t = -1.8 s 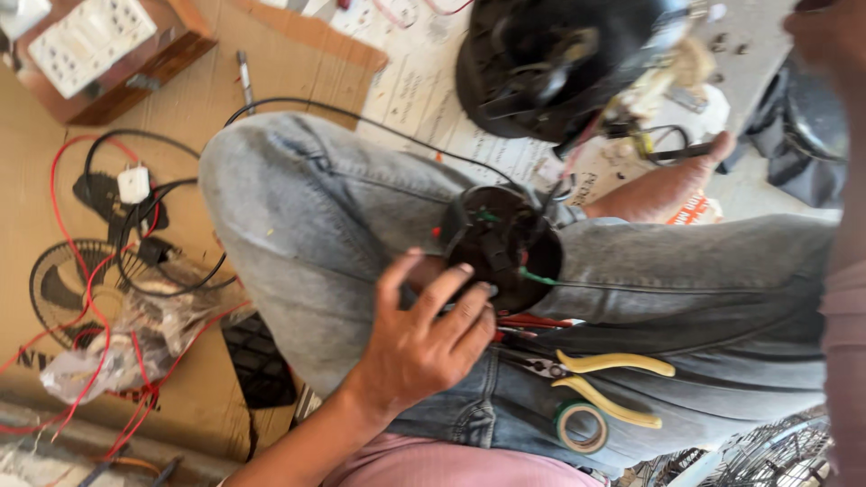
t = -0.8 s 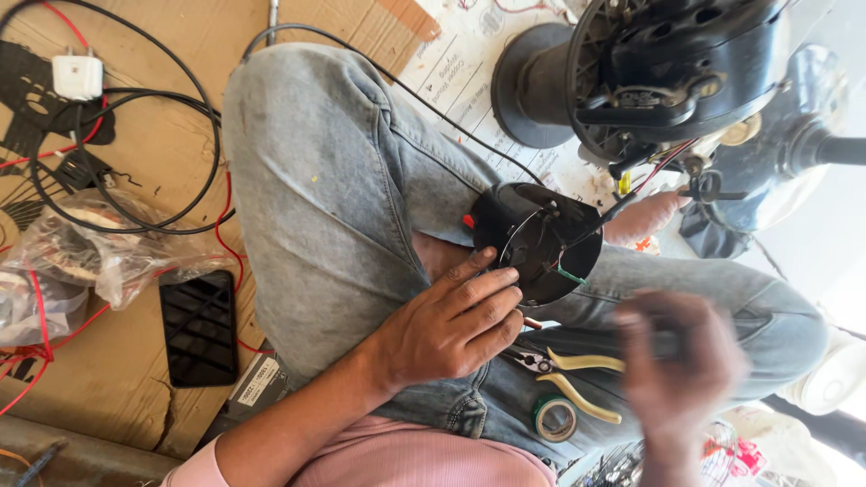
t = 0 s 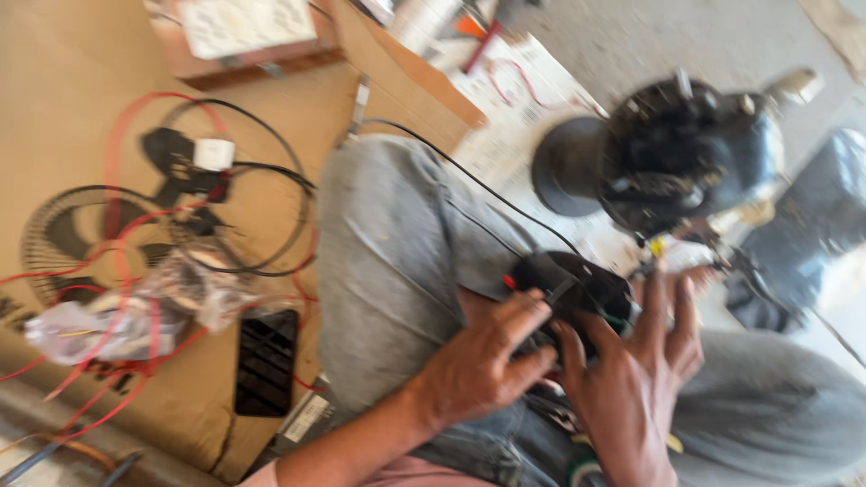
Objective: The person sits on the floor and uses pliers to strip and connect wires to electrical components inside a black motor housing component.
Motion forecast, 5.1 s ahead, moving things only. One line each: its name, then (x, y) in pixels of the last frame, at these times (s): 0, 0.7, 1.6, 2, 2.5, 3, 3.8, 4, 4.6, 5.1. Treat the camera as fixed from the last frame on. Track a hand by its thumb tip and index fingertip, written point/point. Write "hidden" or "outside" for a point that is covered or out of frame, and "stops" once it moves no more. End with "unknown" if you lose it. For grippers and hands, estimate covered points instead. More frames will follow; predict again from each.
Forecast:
black cup-shaped motor housing: (574, 298) (582, 288) (563, 295) (567, 299) (570, 301) (558, 281) (570, 319) stops
yellow-handled pliers: (589, 430) (589, 430) (589, 430) (589, 430) (589, 430) (585, 431) (589, 456) outside (624, 431) (623, 428)
left hand: (541, 364)/(550, 347) (551, 372)/(561, 360) (545, 378)/(530, 338) (534, 363)/(536, 325) (563, 344)/(583, 314) (547, 317)/(538, 264) (580, 369)/(570, 279) (568, 374)/(561, 296) (565, 367)/(562, 285) (563, 370)/(558, 298)
right hand: (564, 332)/(577, 317) (581, 301)/(613, 282) (595, 331)/(610, 317) (624, 337)/(645, 320) (621, 351)/(627, 325) outside/(622, 468) outside outside (669, 435)/(617, 445) (679, 437)/(626, 452)

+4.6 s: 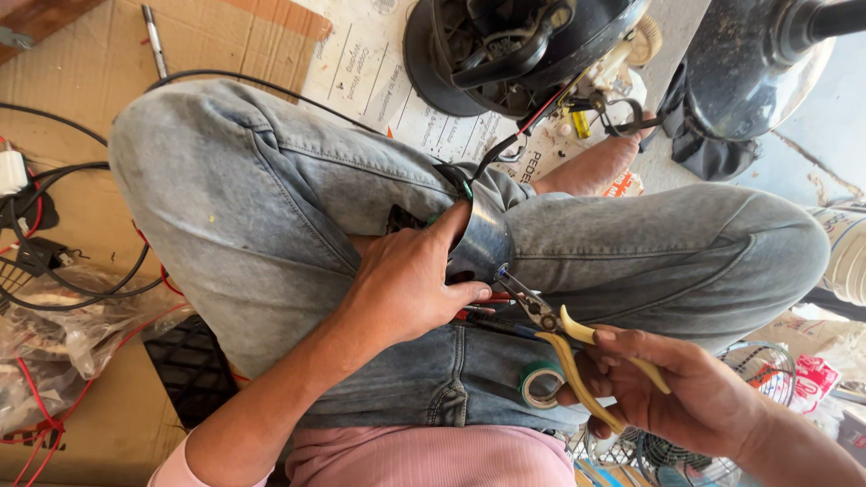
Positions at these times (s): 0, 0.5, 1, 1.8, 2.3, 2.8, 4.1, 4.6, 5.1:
yellow-handled pliers: (570, 334) (566, 333) (562, 329) (561, 325) (554, 322) (553, 343) (567, 338) (521, 304) (518, 304)
left hand: (487, 291)/(466, 202) (486, 295)/(467, 218) (486, 296)/(468, 213) (485, 298)/(469, 217) (489, 293)/(470, 214) (486, 296)/(466, 211) (485, 287)/(461, 194) (508, 279)/(491, 200) (504, 281)/(480, 197)
right hand: (607, 330)/(560, 352) (615, 331)/(566, 360) (616, 326)/(588, 367) (608, 318)/(601, 353) (566, 369)/(577, 344) (605, 350)/(555, 365) (576, 392)/(589, 361) (531, 271)/(536, 251) (535, 297)/(531, 261)

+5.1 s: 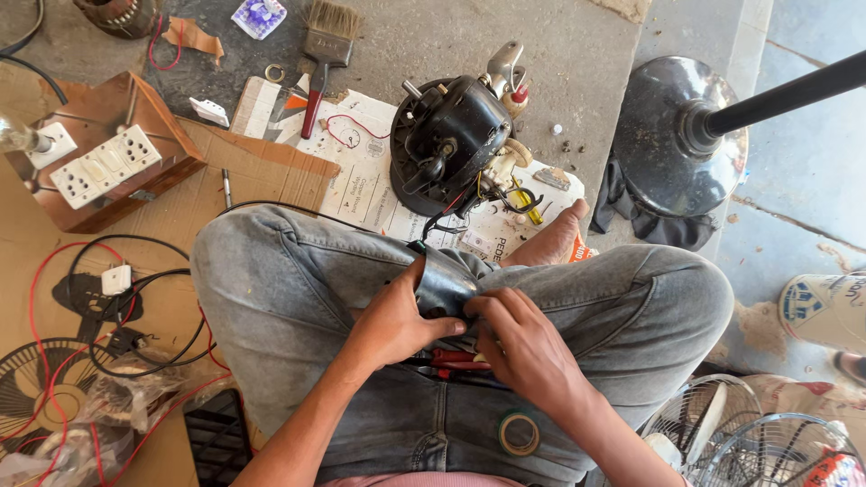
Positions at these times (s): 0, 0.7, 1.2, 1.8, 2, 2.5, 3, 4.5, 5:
yellow-handled pliers: (484, 354) (515, 416) (523, 380) (514, 360) (516, 359) (512, 354) (510, 352) (519, 374) (504, 369)
right hand: (485, 338)/(475, 307) (529, 439)/(536, 410) (544, 405)/(518, 385) (541, 364)/(522, 381) (546, 363)/(522, 379) (547, 347)/(539, 381) (546, 348)/(530, 378) (555, 381)/(528, 393) (548, 369)/(520, 398)

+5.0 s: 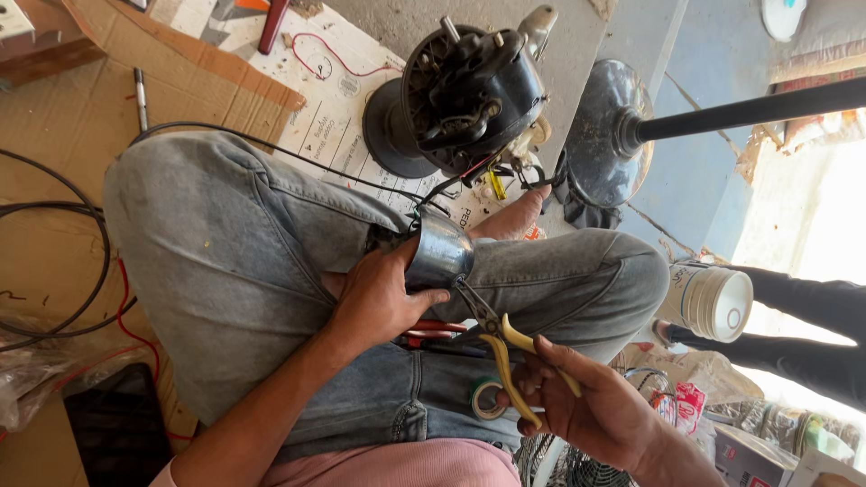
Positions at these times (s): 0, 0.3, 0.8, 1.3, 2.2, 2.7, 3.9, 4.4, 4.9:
yellow-handled pliers: (502, 338) (504, 330) (504, 330) (506, 325) (507, 336) (509, 328) (505, 332) (508, 326) (510, 323)
right hand: (547, 339)/(517, 365) (549, 328)/(519, 357) (543, 331)/(513, 361) (547, 317)/(519, 349) (549, 342)/(516, 363) (550, 330)/(519, 352) (551, 332)/(515, 355) (557, 324)/(531, 353) (514, 372)/(527, 346)

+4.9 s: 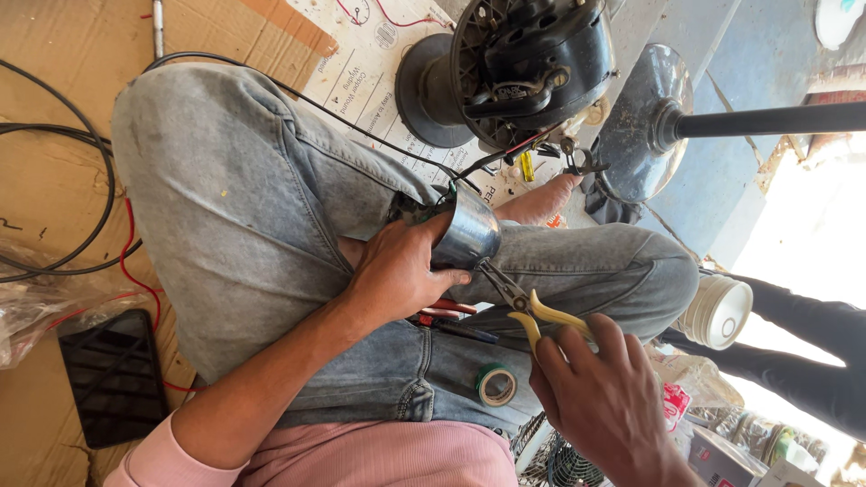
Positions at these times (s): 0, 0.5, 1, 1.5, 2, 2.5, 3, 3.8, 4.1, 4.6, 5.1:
yellow-handled pliers: (532, 314) (527, 324) (525, 323) (525, 315) (541, 318) (521, 337) (521, 324) (524, 324) (516, 323) (530, 313) (526, 328)
left hand: (469, 279)/(462, 232) (468, 279)/(462, 229) (469, 280)/(464, 230) (469, 280)/(462, 230) (478, 268)/(476, 207) (467, 279)/(464, 226) (466, 279)/(462, 231) stops
right hand: (531, 365)/(547, 340) (576, 340)/(534, 354) (577, 329)/(538, 354) (574, 320)/(551, 347) (553, 362)/(561, 341) (568, 355)/(537, 384) (572, 331)/(529, 352) (566, 337)/(530, 352) (559, 342)/(520, 351) (541, 368)/(552, 350) (576, 345)/(533, 344)

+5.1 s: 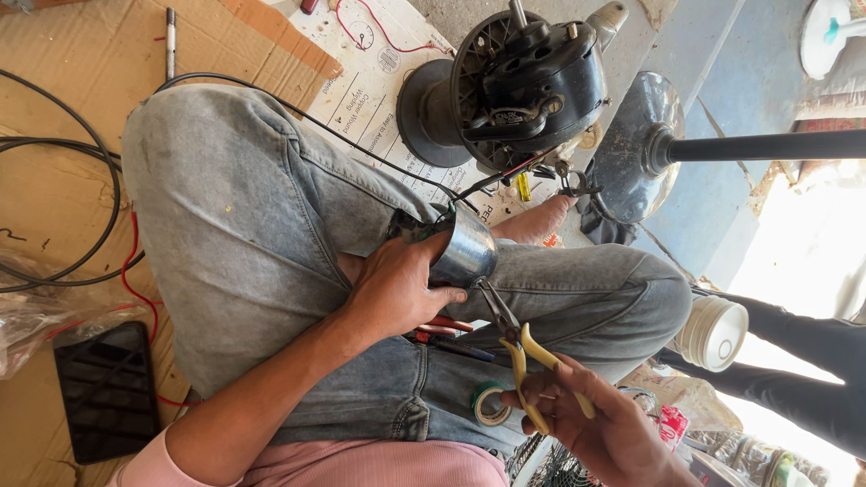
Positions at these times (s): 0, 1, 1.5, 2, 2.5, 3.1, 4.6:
yellow-handled pliers: (522, 346) (527, 335) (522, 353) (520, 345) (522, 341) (529, 334) (453, 369)
right hand: (572, 365)/(529, 363) (532, 392)/(537, 364) (575, 377)/(529, 360) (569, 359)/(529, 370) (572, 349)/(552, 381) (536, 397)/(538, 367) (481, 298)/(485, 285)

